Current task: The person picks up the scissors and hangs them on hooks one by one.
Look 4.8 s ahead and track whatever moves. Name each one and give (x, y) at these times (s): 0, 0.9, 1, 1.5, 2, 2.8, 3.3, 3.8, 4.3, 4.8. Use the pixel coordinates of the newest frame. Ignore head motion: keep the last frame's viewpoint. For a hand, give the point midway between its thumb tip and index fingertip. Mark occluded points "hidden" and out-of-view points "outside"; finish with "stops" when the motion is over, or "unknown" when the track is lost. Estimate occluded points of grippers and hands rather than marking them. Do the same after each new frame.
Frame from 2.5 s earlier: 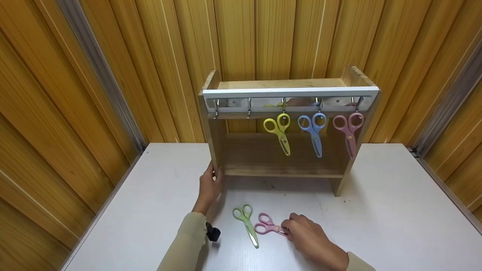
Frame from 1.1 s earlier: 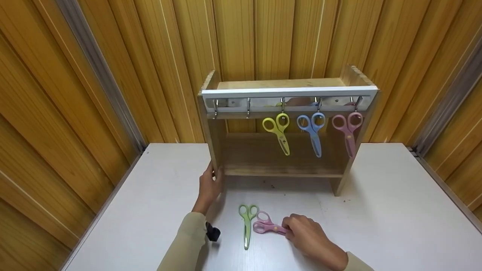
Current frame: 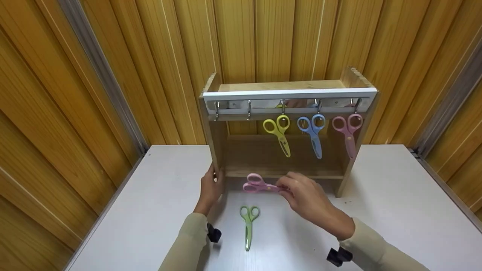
pink scissors: (261, 185) (248, 138) (247, 136) stops
right hand: (282, 195) (260, 157) (258, 155) (255, 155) (255, 155) (254, 151) (254, 150) (254, 150) (254, 150) (255, 155)

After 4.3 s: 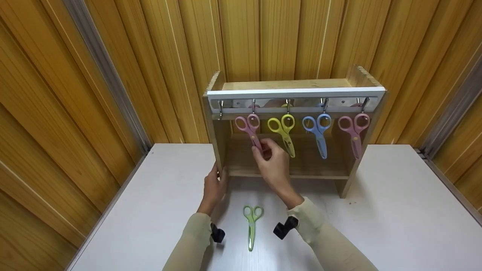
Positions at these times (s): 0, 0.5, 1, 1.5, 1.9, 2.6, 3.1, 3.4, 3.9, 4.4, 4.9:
green scissors: (252, 224) (252, 224) (252, 224) (252, 224) (252, 224) (253, 223) (261, 223) stops
right hand: (258, 149) (259, 155) (261, 182) (251, 216) (251, 227) (253, 231) (274, 237) (281, 234) (281, 234) (282, 233) (282, 229)

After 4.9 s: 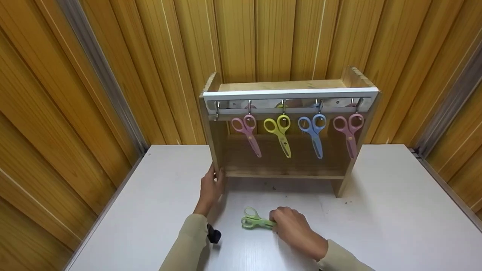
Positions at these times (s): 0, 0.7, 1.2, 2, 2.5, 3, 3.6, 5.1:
green scissors: (258, 222) (245, 180) (228, 150) (217, 134) stops
right hand: (278, 229) (267, 190) (247, 166) (230, 153) (230, 152) (228, 151) (226, 151) (232, 160)

